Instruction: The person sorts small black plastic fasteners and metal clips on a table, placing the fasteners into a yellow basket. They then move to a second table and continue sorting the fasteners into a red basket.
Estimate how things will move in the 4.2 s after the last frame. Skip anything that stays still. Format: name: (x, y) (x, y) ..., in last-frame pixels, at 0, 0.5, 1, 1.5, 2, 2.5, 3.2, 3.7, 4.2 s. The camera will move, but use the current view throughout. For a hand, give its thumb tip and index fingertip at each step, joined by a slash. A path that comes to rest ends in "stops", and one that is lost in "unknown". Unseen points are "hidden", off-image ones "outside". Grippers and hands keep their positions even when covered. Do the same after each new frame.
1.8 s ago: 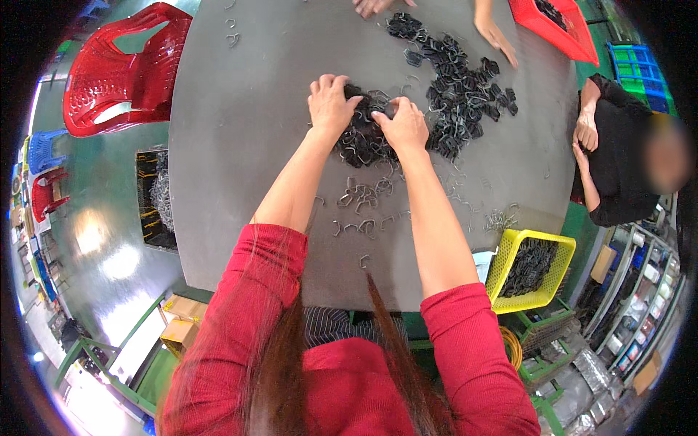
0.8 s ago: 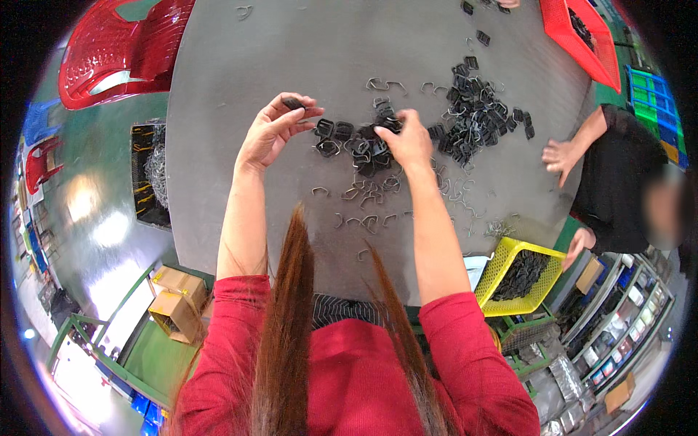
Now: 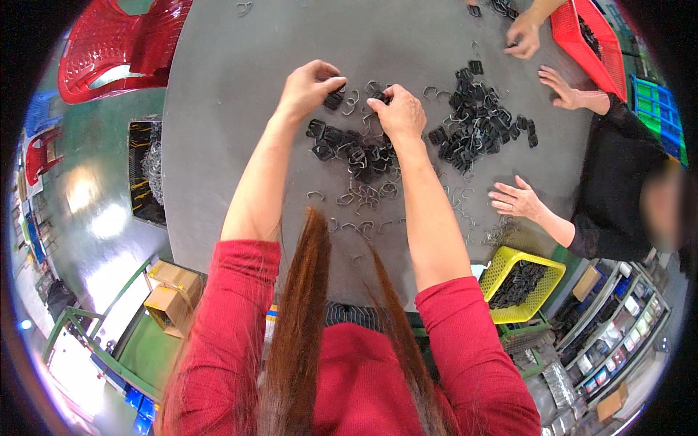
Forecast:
bunch of black plastic fasteners: (358, 144) (368, 148) (363, 151) (354, 159) (362, 146) (378, 163) (375, 164) (355, 152) (323, 143)
left hand: (342, 77)/(336, 74) (348, 108)/(329, 98) (322, 122)/(306, 122) (275, 127)/(280, 132) (402, 121)/(400, 106) (403, 136)/(392, 126) (471, 196)/(472, 174) (337, 117)/(328, 108) (306, 131)/(305, 130)
right hand: (371, 103)/(391, 96) (405, 126)/(422, 120) (384, 140)/(400, 138) (444, 151)/(445, 156) (455, 161)/(459, 154) (433, 169)/(441, 168) (507, 230)/(515, 222) (430, 145)/(433, 141) (358, 133)/(368, 124)

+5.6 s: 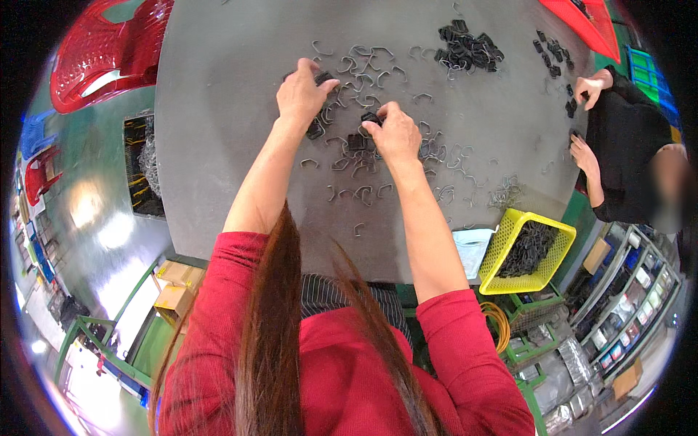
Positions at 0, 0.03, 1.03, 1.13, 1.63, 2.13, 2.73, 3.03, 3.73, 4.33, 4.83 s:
bunch of black plastic fasteners: (344, 114) (344, 115) (307, 116) (306, 118) (355, 134) (365, 138) (376, 144) (388, 159) (527, 252) (537, 248) (537, 248)
bunch of black plastic fasteners: (469, 49) (469, 49) (469, 49) (469, 49) (469, 49) (469, 49) (469, 49) (469, 49) (469, 49) (469, 49) (444, 72)
left hand: (332, 80)/(314, 77) (336, 83)/(318, 78) (282, 89)/(270, 89) (293, 82)/(278, 78) (256, 121)/(265, 117) (261, 91)/(258, 96) (276, 65)/(261, 55) (289, 127)/(283, 109) (524, 255)/(524, 236) (444, 87)/(443, 42) (419, 43)/(417, 43)
right hand: (367, 124)/(383, 117) (365, 125)/(382, 118) (332, 122)/(342, 127) (320, 135)/(341, 127) (354, 141)/(362, 144) (362, 142)/(370, 129) (370, 142)/(376, 144) (380, 159)/(387, 163) (528, 253)/(525, 253) (489, 100)/(503, 73) (468, 70)/(468, 61)

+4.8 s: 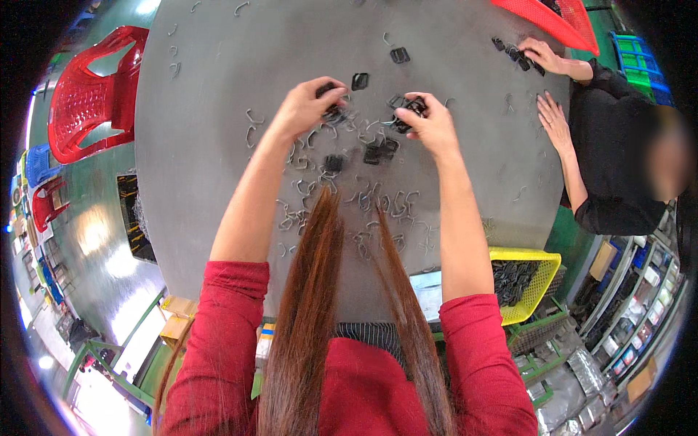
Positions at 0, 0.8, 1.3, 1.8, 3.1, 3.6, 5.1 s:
bunch of black plastic fasteners: (373, 118) (364, 150) (327, 153) (293, 136) (375, 170) (429, 207) (451, 229)
left hand: (342, 93)/(344, 91) (363, 138)/(354, 127) (325, 154)/(327, 146) (244, 128)/(255, 132) (296, 165)/(286, 172) (271, 168)/(278, 172) (349, 169)/(344, 148)
right hand: (402, 109)/(405, 97) (442, 184)/(443, 178) (335, 86)/(352, 77) (320, 94)/(323, 87) (390, 174)/(400, 166) (436, 187)/(431, 183) (448, 221)/(454, 222)

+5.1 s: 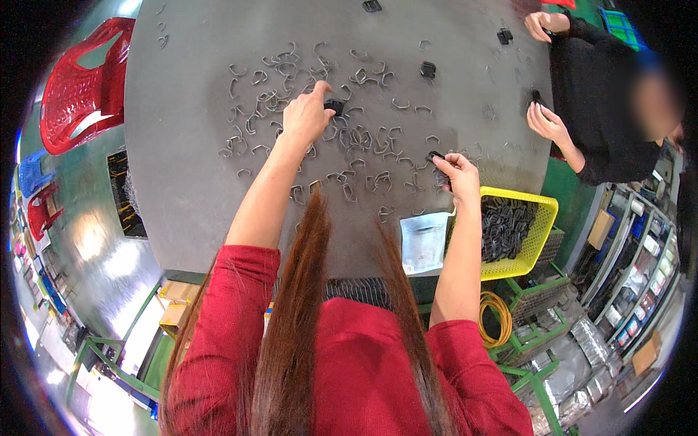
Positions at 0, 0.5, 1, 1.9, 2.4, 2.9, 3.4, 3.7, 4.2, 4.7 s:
pile of metal clips: (327, 131) (327, 131) (327, 131) (327, 131) (327, 131) (316, 125) (324, 130) (332, 132) (334, 118) (337, 111)
bunch of black plastic fasteners: (438, 166) (501, 240) (501, 229) stops
left hand: (331, 113)/(325, 93) (396, 153)/(386, 146) (443, 101)/(437, 96) (426, 110)/(420, 100) (432, 194)/(455, 173) (444, 169)/(462, 162) (400, 189)/(423, 179) (391, 204)/(411, 191) (351, 178)/(364, 156) (350, 181)/(365, 159)
right hand: (435, 159)/(442, 161) (499, 233)/(502, 236) (498, 161)/(506, 155) (468, 154)/(473, 148) (446, 241)/(461, 237) (449, 242)/(458, 241) (452, 240)/(460, 240) (455, 236)/(473, 233) (444, 155)/(471, 156) (472, 138)/(488, 139)

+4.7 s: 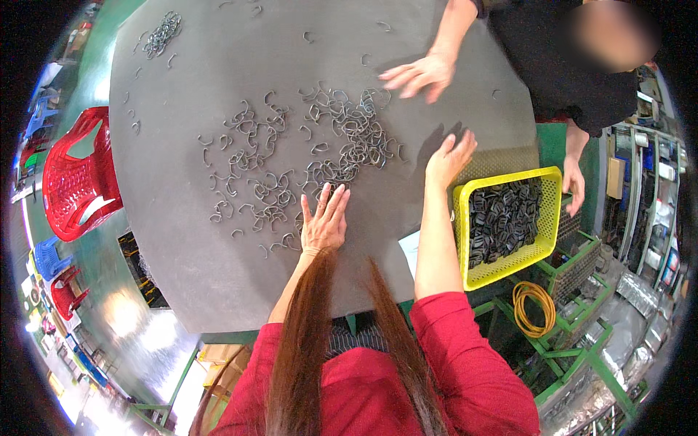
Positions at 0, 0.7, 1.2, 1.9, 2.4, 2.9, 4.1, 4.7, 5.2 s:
pile of metal clips: (305, 153) (275, 169) (282, 171) (291, 168) (285, 176) (267, 181) (254, 202) (265, 205) (234, 248)
left hand: (339, 217)/(346, 191) (333, 218)/(333, 194) (343, 221)/(343, 198) (354, 222)/(354, 198) (302, 260)/(295, 242) (159, 222)/(144, 217) (217, 209)/(220, 185) (207, 120)/(205, 96) (199, 238)/(209, 222)
right hand: (448, 135)/(465, 131) (355, 123)/(374, 99) (343, 44)/(352, 23) (249, 99)/(244, 77) (379, 136)/(386, 115) (260, 170)/(258, 148) (303, 198)/(317, 178) (285, 180)/(300, 160) (213, 241)/(214, 220)

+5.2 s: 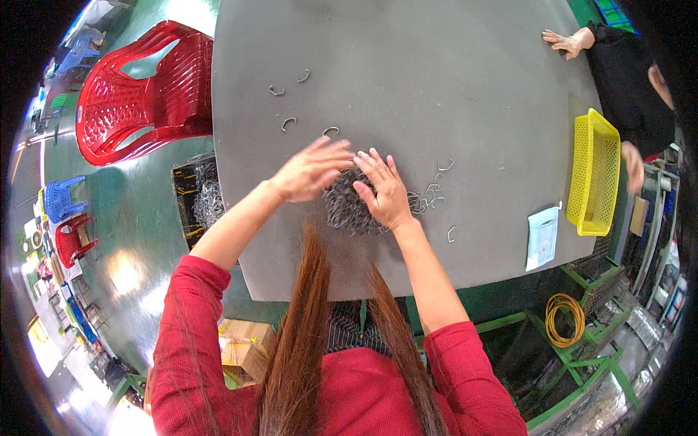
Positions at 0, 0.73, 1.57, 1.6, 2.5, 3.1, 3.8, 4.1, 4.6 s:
pile of metal clips: (358, 201) (351, 214) (228, 215) (220, 218) (214, 216) stops
left hand: (336, 175)/(351, 160) (359, 201)/(370, 182) (219, 207)/(223, 200) (211, 206)/(215, 199) (216, 315)/(218, 310) (231, 332)/(235, 327) (239, 340)/(233, 339) (212, 339)/(212, 337) (154, 311)/(155, 309)
right hand: (361, 181)/(365, 158) (347, 225)/(373, 191) (209, 226)/(215, 208) (204, 225)/(207, 207) (296, 104)/(307, 78) (237, 303)/(230, 291) (326, 362)/(326, 358) (325, 352)/(328, 350) (201, 270)/(204, 266)

